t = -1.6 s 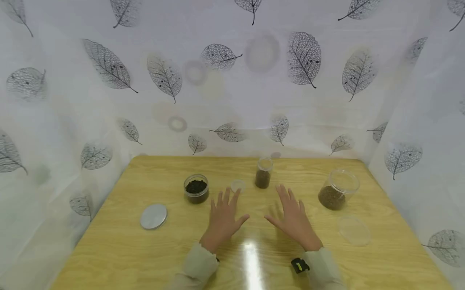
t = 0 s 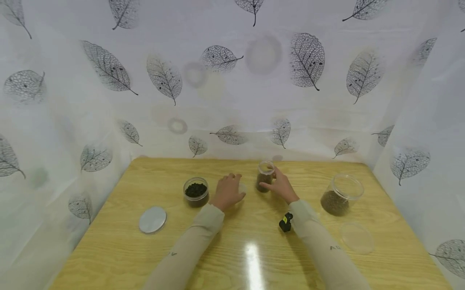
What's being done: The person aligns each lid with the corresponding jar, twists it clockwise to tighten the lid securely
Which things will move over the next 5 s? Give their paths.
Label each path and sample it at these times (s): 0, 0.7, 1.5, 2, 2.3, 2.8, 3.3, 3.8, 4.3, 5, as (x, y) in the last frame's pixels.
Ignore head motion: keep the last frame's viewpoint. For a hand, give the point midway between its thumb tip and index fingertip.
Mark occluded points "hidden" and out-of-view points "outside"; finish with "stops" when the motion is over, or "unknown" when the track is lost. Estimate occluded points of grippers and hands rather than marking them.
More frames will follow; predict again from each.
slim clear jar with brown contents: (264, 177) (265, 177) (265, 178) (268, 183) (272, 189) (275, 200) (276, 211) (276, 217) stops
small translucent plastic lid: (241, 188) (244, 190) (243, 189) (243, 191) (243, 194) (244, 198) (246, 204) (251, 207) (257, 208) (262, 209)
left hand: (242, 184) (244, 190) (242, 189) (245, 190) (246, 193) (248, 198) (250, 203) (256, 207) (261, 207) (266, 209)
right hand: (264, 174) (264, 175) (263, 177) (268, 183) (271, 189) (275, 202) (274, 215) (276, 221) stops

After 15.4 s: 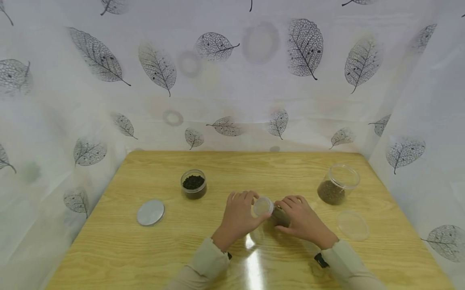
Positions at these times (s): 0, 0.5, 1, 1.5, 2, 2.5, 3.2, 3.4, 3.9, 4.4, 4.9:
left hand: (264, 208) (266, 207) (264, 201) (264, 210) (267, 211) (271, 213) (270, 214) (270, 214) (272, 213) (269, 211) (269, 211)

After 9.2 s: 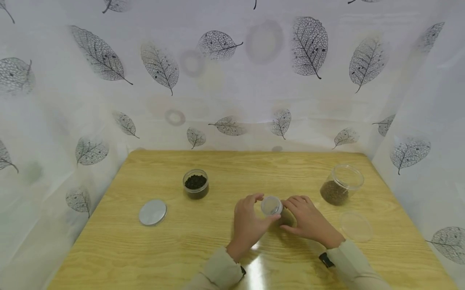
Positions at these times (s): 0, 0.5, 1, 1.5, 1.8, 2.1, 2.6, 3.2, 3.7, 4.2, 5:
slim clear jar with brown contents: (280, 214) (280, 214) (280, 214) (281, 215) (281, 215) (280, 215) (280, 215) (281, 215) (279, 212) (272, 197) (266, 173)
small translucent plastic lid: (271, 206) (271, 207) (271, 208) (272, 208) (272, 208) (272, 209) (269, 208) (270, 209) (276, 204) (274, 188) (268, 162)
left hand: (272, 206) (272, 207) (273, 209) (273, 209) (273, 209) (273, 210) (271, 208) (271, 212) (273, 214) (267, 196) (261, 170)

